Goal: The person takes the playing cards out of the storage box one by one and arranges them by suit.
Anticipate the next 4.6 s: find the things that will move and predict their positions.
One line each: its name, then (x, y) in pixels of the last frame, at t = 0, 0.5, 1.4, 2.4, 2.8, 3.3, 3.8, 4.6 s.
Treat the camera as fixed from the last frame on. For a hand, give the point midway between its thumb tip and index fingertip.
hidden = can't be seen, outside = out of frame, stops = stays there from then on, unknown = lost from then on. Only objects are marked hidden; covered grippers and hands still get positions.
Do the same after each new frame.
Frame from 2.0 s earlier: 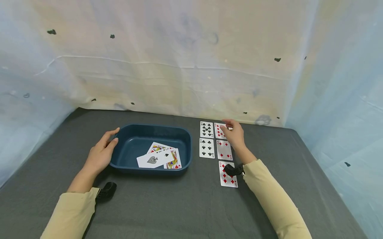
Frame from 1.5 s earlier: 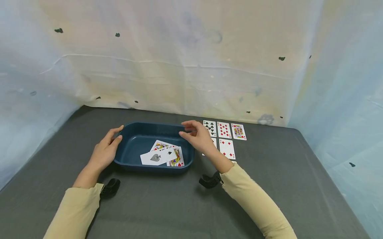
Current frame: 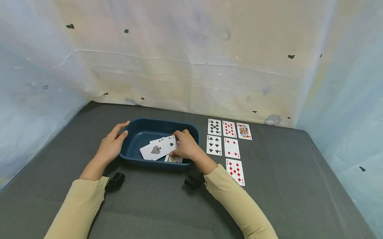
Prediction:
jack of hearts card: (174, 156) (179, 134) (243, 141) (248, 149) stops
right hand: (167, 144) (175, 128) (244, 134) (235, 133) (196, 123) (168, 132) (166, 146) (171, 146)

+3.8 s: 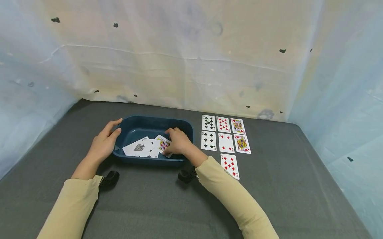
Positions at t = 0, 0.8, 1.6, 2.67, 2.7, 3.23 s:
queen of hearts card: (165, 146) (167, 145) (183, 129) (248, 163) (249, 163) (248, 167)
right hand: (161, 143) (165, 144) (180, 123) (246, 156) (246, 157) (241, 156)

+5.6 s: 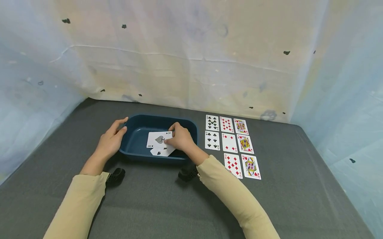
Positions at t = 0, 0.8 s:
ace of spades card: (160, 139) (190, 121)
right hand: (164, 137) (194, 123)

